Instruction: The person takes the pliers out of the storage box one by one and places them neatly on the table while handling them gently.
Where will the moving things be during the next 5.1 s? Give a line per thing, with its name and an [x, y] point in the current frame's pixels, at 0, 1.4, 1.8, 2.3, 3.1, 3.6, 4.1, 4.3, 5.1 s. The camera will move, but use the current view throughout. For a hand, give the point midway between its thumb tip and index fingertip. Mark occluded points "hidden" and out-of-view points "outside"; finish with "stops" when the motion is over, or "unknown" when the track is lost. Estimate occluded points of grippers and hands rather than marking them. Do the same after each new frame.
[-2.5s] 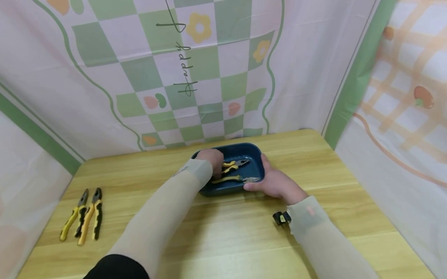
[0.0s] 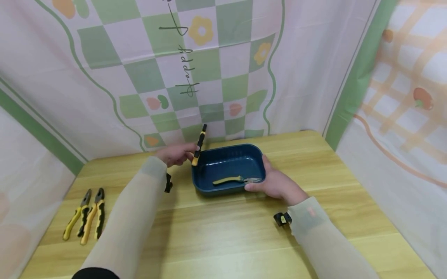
yellow and black combination pliers: [200, 145] [183, 157] [177, 170] [178, 176] [175, 179] [168, 182] [149, 188] [143, 190] [123, 199]
left hand: [207, 152] [190, 162] [186, 175] [183, 190] [181, 194] [173, 196] [159, 203] [154, 206] [134, 214]

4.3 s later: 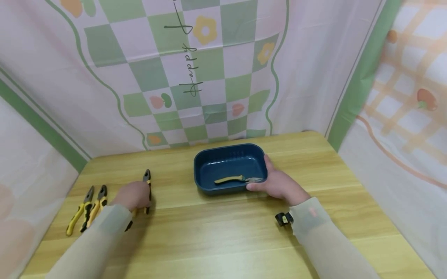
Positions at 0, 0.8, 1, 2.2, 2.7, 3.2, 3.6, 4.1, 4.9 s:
yellow and black combination pliers: [147, 187] [126, 196] [124, 196] [121, 197] stops
left hand: [155, 205] [135, 213] [133, 214] [133, 214] [141, 200] [199, 155] [229, 168] [235, 179] [233, 177]

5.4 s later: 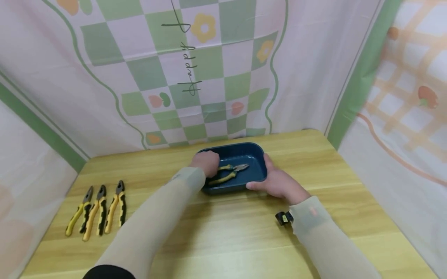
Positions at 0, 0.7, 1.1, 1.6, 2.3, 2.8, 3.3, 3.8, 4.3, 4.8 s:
olive-yellow handled pliers: [229, 171] [229, 171] [230, 170] [231, 169] [231, 169] [232, 172] [230, 165] [213, 155] [196, 143] [178, 155]
left hand: [223, 168] [239, 167] [238, 169] [237, 174] [235, 173] [241, 171] [239, 165] [226, 152] [207, 141] [188, 154]

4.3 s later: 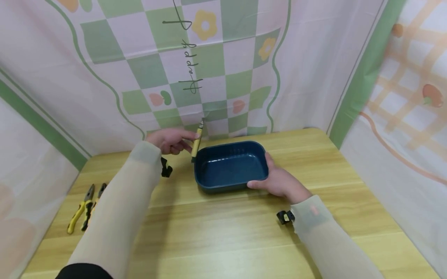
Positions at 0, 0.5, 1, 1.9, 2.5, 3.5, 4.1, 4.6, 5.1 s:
olive-yellow handled pliers: [197, 141] [179, 154] [161, 170] [161, 181] [151, 192] [144, 195] stops
left hand: [208, 140] [189, 152] [173, 170] [170, 190] [161, 199] [154, 204] stops

